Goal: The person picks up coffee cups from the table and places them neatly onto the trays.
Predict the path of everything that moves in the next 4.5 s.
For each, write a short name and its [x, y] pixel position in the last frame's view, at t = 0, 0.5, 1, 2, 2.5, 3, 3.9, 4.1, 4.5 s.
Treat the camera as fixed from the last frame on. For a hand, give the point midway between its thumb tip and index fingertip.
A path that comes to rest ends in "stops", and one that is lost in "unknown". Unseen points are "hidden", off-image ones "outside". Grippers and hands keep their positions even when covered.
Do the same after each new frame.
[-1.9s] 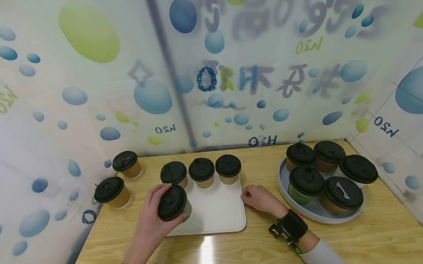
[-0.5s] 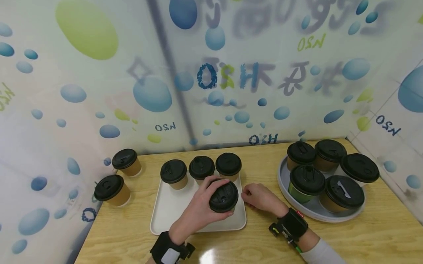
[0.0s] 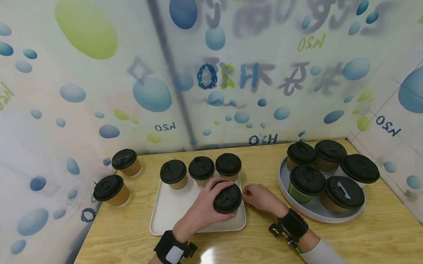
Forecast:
left hand: [232, 200] [233, 200] [230, 197] [202, 191] [161, 185] [131, 183] [102, 186] stops

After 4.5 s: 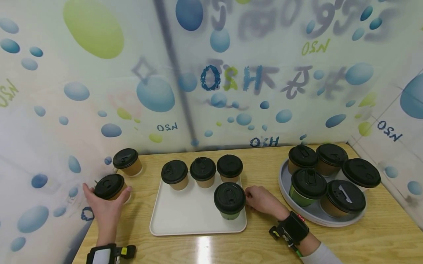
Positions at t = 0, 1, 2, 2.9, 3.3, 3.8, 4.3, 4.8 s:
brown coffee cup with black lid: [112, 189] [110, 188] [178, 195] [198, 205] stops
left hand: [103, 185] [104, 186] [173, 192] [194, 203] [191, 200] [156, 185] [120, 164] [119, 156]

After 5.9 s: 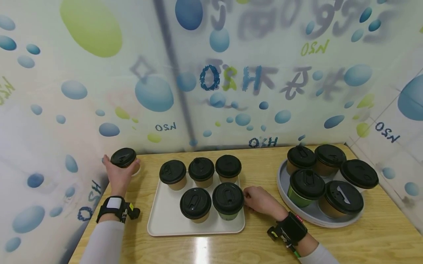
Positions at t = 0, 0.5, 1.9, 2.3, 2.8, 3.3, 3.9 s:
brown coffee cup with black lid: [125, 160] [126, 158] [131, 175] [137, 185] [151, 199] [159, 207] [161, 207]
left hand: [117, 157] [120, 155] [127, 173] [133, 182] [147, 196] [156, 205] [157, 205]

